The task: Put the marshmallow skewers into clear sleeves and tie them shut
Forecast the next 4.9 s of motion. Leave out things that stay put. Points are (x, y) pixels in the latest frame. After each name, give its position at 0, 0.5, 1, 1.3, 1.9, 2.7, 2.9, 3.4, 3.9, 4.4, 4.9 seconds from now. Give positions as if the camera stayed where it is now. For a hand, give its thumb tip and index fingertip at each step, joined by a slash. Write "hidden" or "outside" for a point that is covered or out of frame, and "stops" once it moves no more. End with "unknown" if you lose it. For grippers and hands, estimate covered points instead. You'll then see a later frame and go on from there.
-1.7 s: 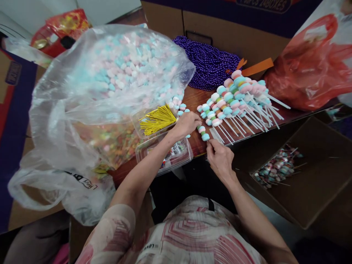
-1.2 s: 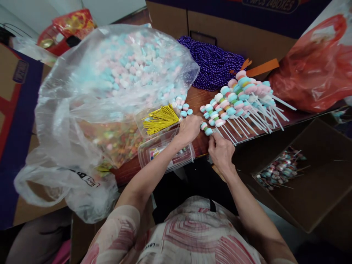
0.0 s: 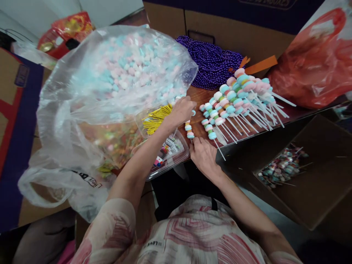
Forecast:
marshmallow skewer with orange candy: (189, 129) (200, 134) (201, 134) (199, 134) (199, 130) (186, 137) stops
left hand: (190, 111)/(194, 111) (195, 122)/(198, 124) (196, 124)/(196, 132) (195, 126)/(196, 132) (196, 125)/(197, 131) (159, 148)/(156, 148) (163, 152)/(162, 145) (156, 147)/(157, 150) (167, 152)/(170, 151) (163, 152)/(170, 155) (158, 153)/(164, 156)
right hand: (193, 144)/(193, 145) (210, 150)/(208, 154) (211, 149)/(208, 152) (207, 149)/(205, 151) (205, 142)/(205, 146) (200, 152)/(199, 151) (189, 157)/(187, 157) (175, 164)/(175, 162) (176, 157)/(183, 163) (180, 152)/(189, 164) (183, 152)/(194, 165)

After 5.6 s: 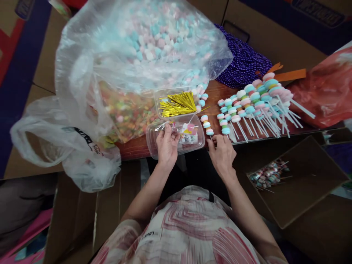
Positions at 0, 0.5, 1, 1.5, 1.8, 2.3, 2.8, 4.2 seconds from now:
marshmallow skewer with orange candy: (207, 125) (205, 130) (200, 138) (195, 137) (192, 138) (180, 128) (171, 122) (162, 113)
clear printed sleeve: (179, 131) (175, 128) (178, 130) (179, 130) (179, 129) (177, 126) (172, 124) (161, 114)
left hand: (169, 121)/(169, 127) (165, 118)/(168, 125) (166, 118)/(168, 124) (170, 122)/(171, 126) (176, 122)/(177, 126) (180, 123)/(183, 127) (183, 129)/(185, 131) (162, 123)/(160, 126)
right hand: (210, 138)/(211, 142) (219, 146)/(216, 149) (217, 149)/(214, 152) (211, 148)/(209, 152) (208, 148)/(204, 151) (200, 151)/(198, 155) (188, 146)/(188, 154) (178, 120)/(179, 124)

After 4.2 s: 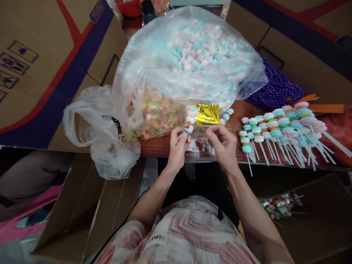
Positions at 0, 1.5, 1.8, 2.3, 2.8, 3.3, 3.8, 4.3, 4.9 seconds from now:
marshmallow skewer with orange candy: (190, 121) (217, 134) (215, 133) (230, 138) (234, 148) (302, 187) hidden hidden hidden
clear printed sleeve: (190, 122) (217, 134) (215, 133) (230, 138) (234, 150) (301, 188) hidden hidden hidden
clear printed sleeve: hidden hidden hidden hidden hidden (201, 147) (199, 146) (214, 148) (224, 152)
gold twist tie: (202, 126) (211, 149) (210, 147) (223, 155) (240, 167) (287, 199) hidden hidden hidden
left hand: (190, 131)/(186, 132) (216, 148)/(210, 150) (216, 147)/(207, 148) (222, 142)/(225, 150) (247, 166)/(241, 171) (232, 164)/(236, 165) (194, 142)/(194, 144) (217, 137)/(209, 140) (223, 147)/(214, 149)
right hand: (207, 130)/(206, 135) (211, 148)/(214, 154) (216, 154)/(209, 153) (230, 153)/(227, 156) (248, 171)/(239, 171) (281, 204)/(272, 203) (247, 174)/(242, 172) (209, 155)/(211, 155) (225, 154)/(224, 158)

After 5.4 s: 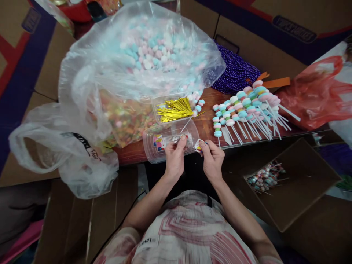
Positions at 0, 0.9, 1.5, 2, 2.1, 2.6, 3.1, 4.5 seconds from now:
marshmallow skewer with red candy: (198, 109) (198, 108) (210, 111) (202, 139) (202, 141) (196, 145) (193, 144) (182, 138)
clear printed sleeve: (188, 142) (174, 134) (171, 131) (172, 132) (172, 133) (173, 134) (176, 135) (174, 130)
left hand: (187, 136)/(185, 139) (164, 126)/(163, 132) (162, 122)/(163, 130) (165, 123)/(164, 130) (165, 123)/(164, 130) (171, 125)/(169, 130) (166, 125)/(166, 132) (180, 128)/(183, 134)
right hand: (200, 141)/(202, 154) (194, 123)/(187, 123) (217, 127)/(213, 125) (221, 153)/(213, 151) (221, 155)/(213, 151) (217, 155)/(210, 154) (211, 155)/(207, 157) (195, 152)/(192, 155)

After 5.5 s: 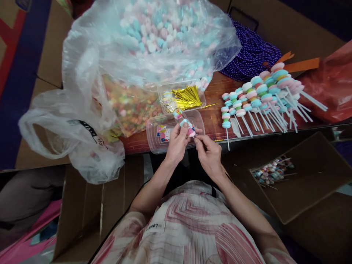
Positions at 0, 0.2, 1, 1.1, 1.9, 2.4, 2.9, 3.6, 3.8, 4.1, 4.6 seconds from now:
marshmallow skewer with red candy: (185, 124) (182, 123) (179, 124) (180, 125) (184, 115) (179, 109) (167, 108) (169, 110) (171, 111) (173, 110) (177, 107)
clear printed sleeve: (179, 116) (176, 116) (173, 115) (174, 116) (183, 115) (179, 109) (167, 108) (169, 109) (171, 110) (172, 108) (177, 105)
gold twist tie: (208, 106) (208, 106) (208, 106) (208, 106) (208, 106) (208, 106) (208, 106) (208, 105) (208, 104) (207, 102) (213, 99)
left hand: (188, 119)/(191, 127) (185, 117)/(188, 125) (175, 114)/(184, 119) (176, 114)/(184, 119) (195, 125)/(197, 130) (194, 128)/(198, 130) (183, 123)/(188, 123) (174, 125)/(179, 123) (177, 123)/(181, 124) (178, 121)/(179, 125) (179, 119)/(177, 123)
right hand: (196, 139)/(192, 142) (195, 141)/(190, 142) (192, 143)/(191, 148) (193, 142)/(191, 148) (195, 137)/(191, 138) (193, 141)/(194, 150) (183, 140)/(184, 146) (215, 105)/(213, 112) (211, 102)/(211, 107) (209, 102)/(209, 105) (219, 96)/(217, 99)

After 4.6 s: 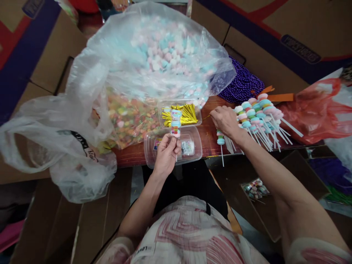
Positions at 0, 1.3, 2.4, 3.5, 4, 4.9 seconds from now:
marshmallow skewer with red candy: (176, 124) (171, 124) (174, 122) (177, 123) (178, 125) (190, 131)
clear printed sleeve: (176, 122) (171, 123) (174, 121) (177, 122) (178, 123) (191, 129)
gold twist tie: (207, 117) (211, 108) (211, 118) (174, 139) (178, 141) (181, 144)
left hand: (178, 137)/(175, 139) (174, 137)/(172, 140) (177, 133)/(175, 136) (176, 133)/(176, 137) (177, 133)/(177, 139) (184, 142)/(182, 138)
right hand: (213, 115)/(211, 117) (216, 112)/(213, 112) (210, 121)/(208, 114) (182, 147)/(183, 145) (183, 144)/(184, 144) (184, 145)/(186, 149)

